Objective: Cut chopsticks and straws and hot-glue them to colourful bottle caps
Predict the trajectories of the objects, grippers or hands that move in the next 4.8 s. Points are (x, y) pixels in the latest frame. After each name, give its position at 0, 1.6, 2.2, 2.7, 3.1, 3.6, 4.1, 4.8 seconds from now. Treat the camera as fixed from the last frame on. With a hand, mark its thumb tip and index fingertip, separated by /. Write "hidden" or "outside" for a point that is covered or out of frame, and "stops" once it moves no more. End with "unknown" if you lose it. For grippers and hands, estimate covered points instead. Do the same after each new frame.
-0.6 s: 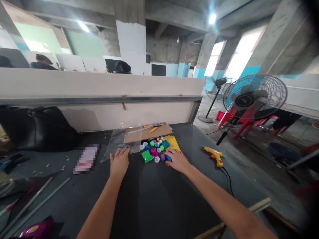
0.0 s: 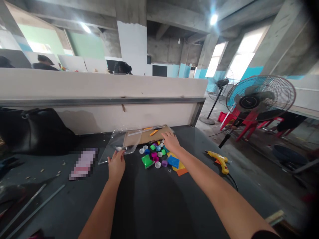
plastic pack of chopsticks: hidden hidden (169, 173) (167, 191) (171, 195) (173, 195) (166, 196) (165, 194)
brown cardboard sheet: (149, 135) (159, 130) (157, 141) (162, 143) stops
clear plastic bag: (119, 144) (125, 138) (128, 145) (134, 145) stops
left hand: (122, 155)/(126, 151) (139, 138)/(142, 136) (138, 153)/(144, 146) (171, 174)/(167, 171) (172, 174)/(169, 178) (173, 172)/(170, 159) (170, 164)/(172, 162) (167, 154)/(166, 158)

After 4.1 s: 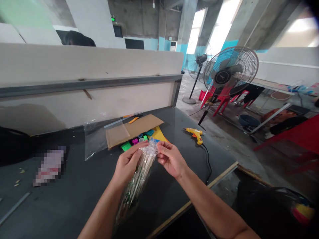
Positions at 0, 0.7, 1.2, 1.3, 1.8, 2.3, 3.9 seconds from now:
plastic pack of chopsticks: (139, 179) (139, 177) (145, 174) (143, 175) (139, 173) (136, 174) (131, 171)
wrapped chopstick pair: hidden hidden hidden hidden hidden (153, 152) (181, 139)
left hand: (141, 148)/(147, 146) (138, 140)/(139, 143) (151, 154)/(147, 150) (149, 153)/(145, 151) (151, 156)/(141, 147) (146, 155)/(140, 147) (137, 151)/(136, 145)
right hand: (157, 147)/(159, 147) (154, 145)/(156, 141) (156, 141)/(160, 139) (156, 143)/(160, 141) (158, 144)/(160, 148) (161, 138)/(160, 134) (188, 104)/(188, 114)

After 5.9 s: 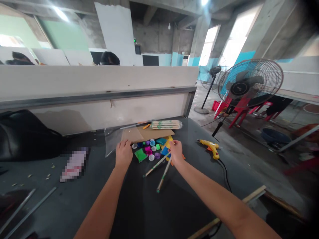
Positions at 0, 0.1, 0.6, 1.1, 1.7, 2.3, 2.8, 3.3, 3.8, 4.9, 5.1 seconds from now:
yellow and orange felt sheets: (169, 143) (169, 143) (169, 143) (169, 143) (169, 143) (170, 147) (177, 140) (175, 137) stops
long translucent glue stick: hidden hidden hidden hidden hidden hidden hidden hidden (130, 130) (130, 146) (128, 148)
left hand: (130, 146)/(132, 141) (131, 148)/(133, 146) (140, 145)/(141, 142) (139, 147)/(143, 145) (138, 146)/(144, 140) (157, 152)/(154, 144) (163, 169)/(162, 153) (154, 158)/(158, 150) (144, 151)/(148, 145) (135, 143)/(138, 142) (139, 140)/(141, 137)
right hand: (170, 140)/(172, 141) (168, 140)/(171, 139) (153, 144)/(152, 139) (149, 146)/(148, 140) (158, 144)/(157, 139) (165, 142)/(168, 141) (176, 134)/(178, 132) (146, 126)/(145, 124) (138, 127)/(138, 124) (152, 138)/(150, 137) (149, 136)/(148, 135)

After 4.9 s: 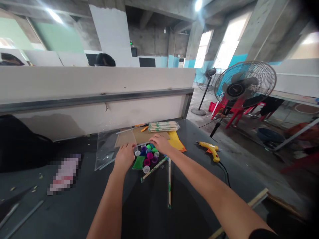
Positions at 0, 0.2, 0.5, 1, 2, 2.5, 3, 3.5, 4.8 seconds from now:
yellow hot glue gun: (211, 149) (211, 149) (211, 149) (210, 147) (170, 146) (167, 153) (166, 153) (172, 148) (169, 158)
long translucent glue stick: (127, 152) (125, 154) (124, 157) (123, 159) (119, 166) (123, 166) (116, 168) (117, 181) (117, 185)
left hand: (132, 148)/(135, 148) (136, 145)/(139, 142) (139, 143)/(140, 143) (139, 144)/(139, 143) (142, 150)/(142, 150) (140, 151)/(142, 147) (136, 152)/(140, 149) (140, 162)/(142, 161) (138, 165)/(139, 165)
right hand: (151, 143)/(148, 142) (147, 141)/(146, 140) (150, 139)/(148, 134) (208, 151)/(213, 155) (170, 146)/(168, 149) (167, 153)/(163, 156) (169, 155)/(163, 158) (173, 157)/(167, 153) (169, 160)/(168, 169)

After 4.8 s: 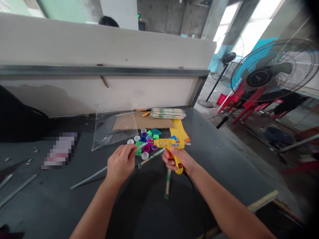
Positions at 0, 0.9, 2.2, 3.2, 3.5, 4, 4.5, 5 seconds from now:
yellow hot glue gun: (171, 147) (171, 148) (172, 149) (167, 139) (167, 138) (166, 139) (168, 139) (216, 134)
long translucent glue stick: (110, 168) (110, 165) (107, 165) (106, 166) (106, 166) (106, 166) (105, 166) (98, 168)
left hand: (135, 150)/(136, 150) (134, 149)/(135, 148) (133, 149)/(135, 148) (132, 148)/(134, 147) (131, 148)/(132, 146) (131, 148)/(132, 146) (130, 148)/(131, 146) (127, 147)/(127, 145)
right hand: (171, 148)/(169, 158) (169, 150)/(169, 159) (171, 151)/(168, 159) (171, 146)/(167, 148) (171, 160)/(169, 150) (172, 157)/(170, 151) (170, 149)/(170, 150) (212, 137)/(212, 137)

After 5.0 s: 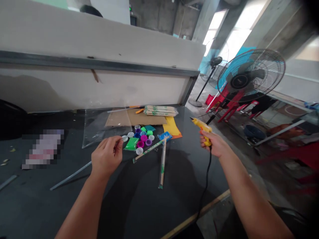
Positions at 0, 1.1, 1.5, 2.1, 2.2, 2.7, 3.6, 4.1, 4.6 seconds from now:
yellow hot glue gun: (204, 128) (199, 134) stops
wrapped chopstick pair: (149, 150) (149, 150) (149, 150) (149, 150) (149, 150) (137, 159) (126, 165) (123, 139) (126, 120)
long translucent glue stick: (93, 163) (89, 166) (81, 158) stops
purple bottle cap: (149, 143) (149, 143) (149, 143) (145, 144) (144, 145) (140, 147) hidden hidden (118, 155)
left hand: (121, 142)/(122, 140) (125, 144)/(126, 141) (129, 153)/(133, 153) (119, 146)/(125, 133) (123, 144)/(126, 134) (138, 144)/(139, 143) (111, 144)/(121, 143) (123, 137)/(128, 141) (130, 120)/(131, 127)
right hand: (200, 132)/(200, 132) (198, 138)/(204, 138) (152, 145)/(149, 141) (148, 145)/(146, 140) (148, 145)/(146, 141) (137, 153)/(136, 144) (121, 165)/(122, 163) (124, 147)/(128, 155) (132, 116)/(132, 118)

